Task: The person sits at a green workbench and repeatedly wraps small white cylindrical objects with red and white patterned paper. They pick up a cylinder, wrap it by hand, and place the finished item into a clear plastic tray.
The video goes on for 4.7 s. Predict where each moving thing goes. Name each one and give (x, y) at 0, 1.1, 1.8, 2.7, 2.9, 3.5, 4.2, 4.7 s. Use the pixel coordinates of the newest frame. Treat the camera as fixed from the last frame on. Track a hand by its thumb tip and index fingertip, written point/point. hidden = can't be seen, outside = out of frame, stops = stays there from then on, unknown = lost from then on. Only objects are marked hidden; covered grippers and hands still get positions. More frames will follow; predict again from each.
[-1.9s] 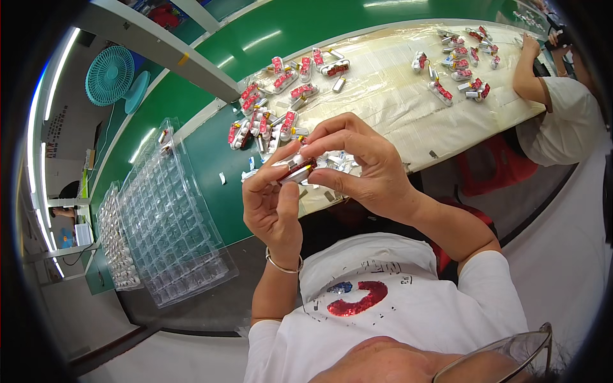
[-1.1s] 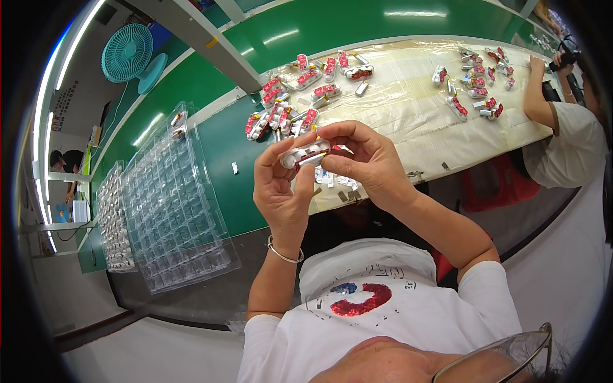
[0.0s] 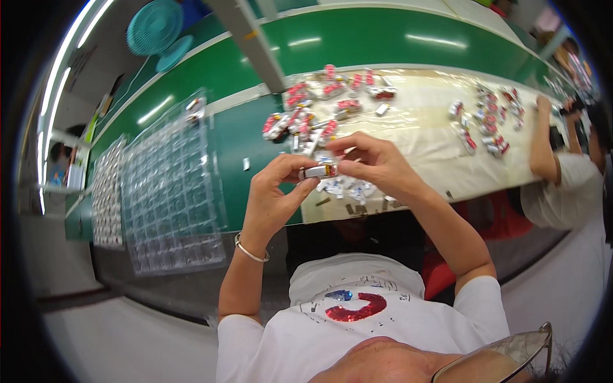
white module with red circuit board and silver battery: (319, 171) (192, 133) stops
white module with red circuit board and silver battery: (382, 93) (388, 89) (383, 138) (353, 180) (350, 182) (353, 180) (347, 178) (352, 164)
left hand: (312, 178)/(311, 162) (184, 140)/(185, 126) (387, 155)/(382, 124) (347, 165)/(351, 166) (344, 164)/(348, 165) (347, 163)/(351, 164) (336, 161)/(346, 160) (350, 175)/(342, 142)
right hand: (342, 162)/(335, 144) (398, 104)/(405, 100) (388, 142)/(384, 127) (369, 171)/(373, 169) (364, 172)/(372, 170) (365, 172)/(373, 169) (382, 161)/(375, 151) (377, 154)/(369, 138)

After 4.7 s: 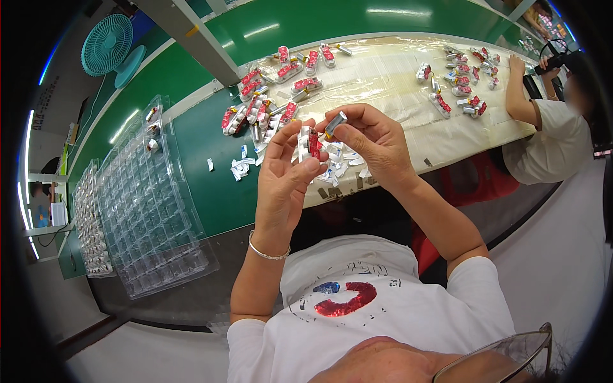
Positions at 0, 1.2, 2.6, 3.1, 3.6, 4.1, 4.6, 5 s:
white module with red circuit board and silver battery: (312, 146) (299, 150) (298, 157) (307, 165) (300, 164) (288, 141) (288, 148) (288, 151)
left hand: (313, 157)/(301, 124) (305, 156)/(291, 133) (308, 168)/(295, 141) (306, 182)/(290, 161) (304, 177)/(288, 154) (259, 145)/(273, 133) (273, 149)/(280, 138) (286, 157)/(285, 143)
right hand: (339, 130)/(328, 114) (321, 155)/(308, 136) (325, 167)/(306, 149) (322, 177)/(313, 132) (313, 171)/(306, 133) (310, 137)/(298, 126) (304, 141)/(297, 134) (303, 149)/(298, 137)

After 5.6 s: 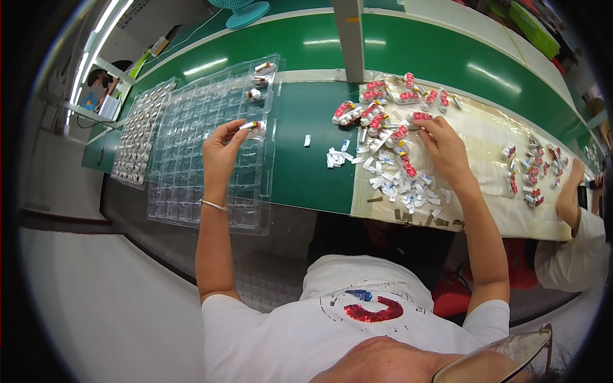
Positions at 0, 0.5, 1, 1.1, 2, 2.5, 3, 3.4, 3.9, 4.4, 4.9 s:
white module with red circuit board and silver battery: (251, 126) (253, 108) (257, 109) (257, 109) (256, 108) (261, 107) (270, 104) stops
white module with red circuit board and silver battery: (420, 119) (434, 132) (436, 137) (436, 138) (435, 137) (435, 137) (417, 186) (410, 189) stops
left hand: (247, 130)/(246, 122) (246, 106)/(249, 99) (245, 99)/(248, 92) (249, 96)/(252, 90) (252, 108)/(253, 100) (290, 105)/(289, 90) (412, 169)/(417, 163) (400, 172)/(406, 173) stops
right hand: (422, 134)/(421, 125) (443, 141)/(446, 135) (447, 144)/(449, 140) (447, 145)/(449, 140) (447, 141)/(450, 135) (449, 138)/(444, 130) (428, 173)/(429, 164) (424, 185)/(424, 179) (417, 180)/(420, 175) (422, 181)/(421, 176) (421, 180)/(427, 177)

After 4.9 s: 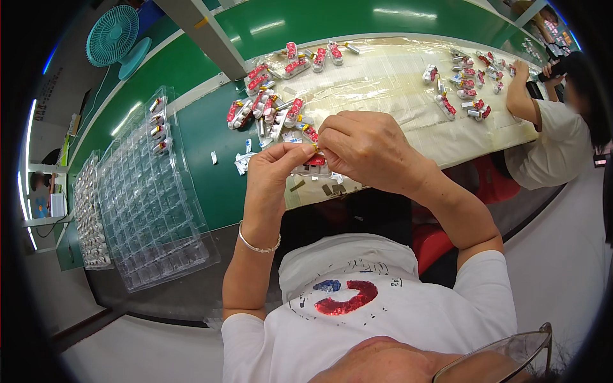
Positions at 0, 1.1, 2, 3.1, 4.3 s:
white module with red circuit board and silver battery: (315, 163) (322, 160) (305, 145) (292, 154) (300, 158)
left hand: (307, 149)/(311, 147) (302, 151)/(310, 138) (311, 158)/(300, 131) (301, 163)/(289, 135) (295, 165)/(287, 144)
right hand: (331, 149)/(334, 144) (336, 142)/(324, 128) (334, 141)/(325, 122) (328, 160)/(309, 140) (318, 169)/(306, 138)

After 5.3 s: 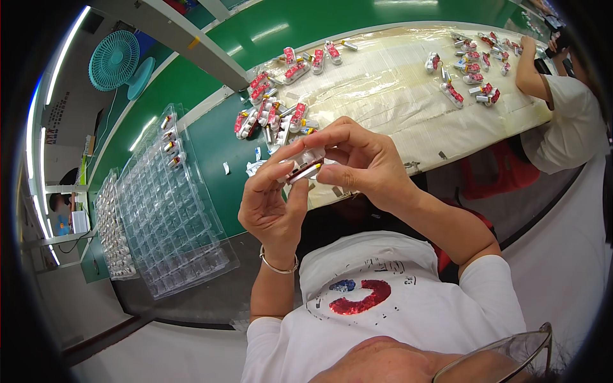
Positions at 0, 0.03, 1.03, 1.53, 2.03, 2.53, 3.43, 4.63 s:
white module with red circuit board and silver battery: (304, 168) (306, 167) (218, 181) (174, 180) (176, 176) (174, 181) stops
white module with red circuit board and silver battery: (318, 60) (318, 60) (318, 60) (335, 86) (334, 102) (310, 144) (306, 180) (309, 178)
left hand: (305, 179)/(288, 163) (306, 179)/(287, 163) (226, 186)/(221, 174) (179, 180)/(177, 175) (178, 178)/(168, 164) (294, 131)/(290, 109) (300, 161)/(309, 161) (304, 159)/(310, 155)
right hand: (320, 176)/(308, 140) (320, 175)/(308, 140) (303, 111)/(297, 94) (331, 93)/(330, 83) (344, 92)/(334, 89) (318, 133)/(308, 122) (324, 160)/(316, 155) (318, 157)/(326, 156)

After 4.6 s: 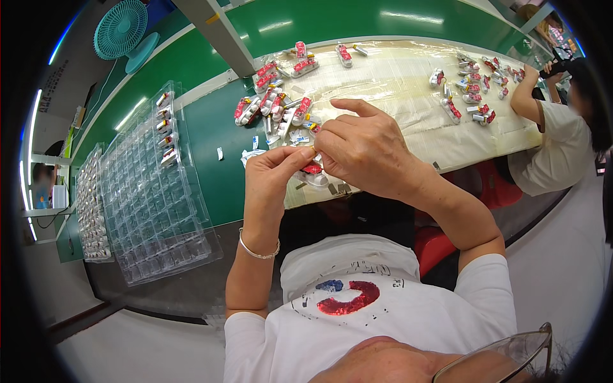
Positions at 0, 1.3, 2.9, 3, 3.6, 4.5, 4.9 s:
white module with red circuit board and silver battery: (312, 170) (310, 175) (305, 155) (305, 153) (301, 157) (301, 162) (312, 165)
left hand: (307, 152)/(312, 149) (305, 153)/(309, 153) (314, 164)/(302, 135) (314, 164)/(301, 134) (307, 165)/(298, 133) (309, 172)/(301, 139) (300, 177)/(294, 155)
right hand: (323, 151)/(332, 151) (327, 144)/(328, 145) (332, 158)/(328, 138) (330, 159)/(326, 138) (323, 165)/(316, 146) (327, 170)/(309, 151) (323, 181)/(316, 145)

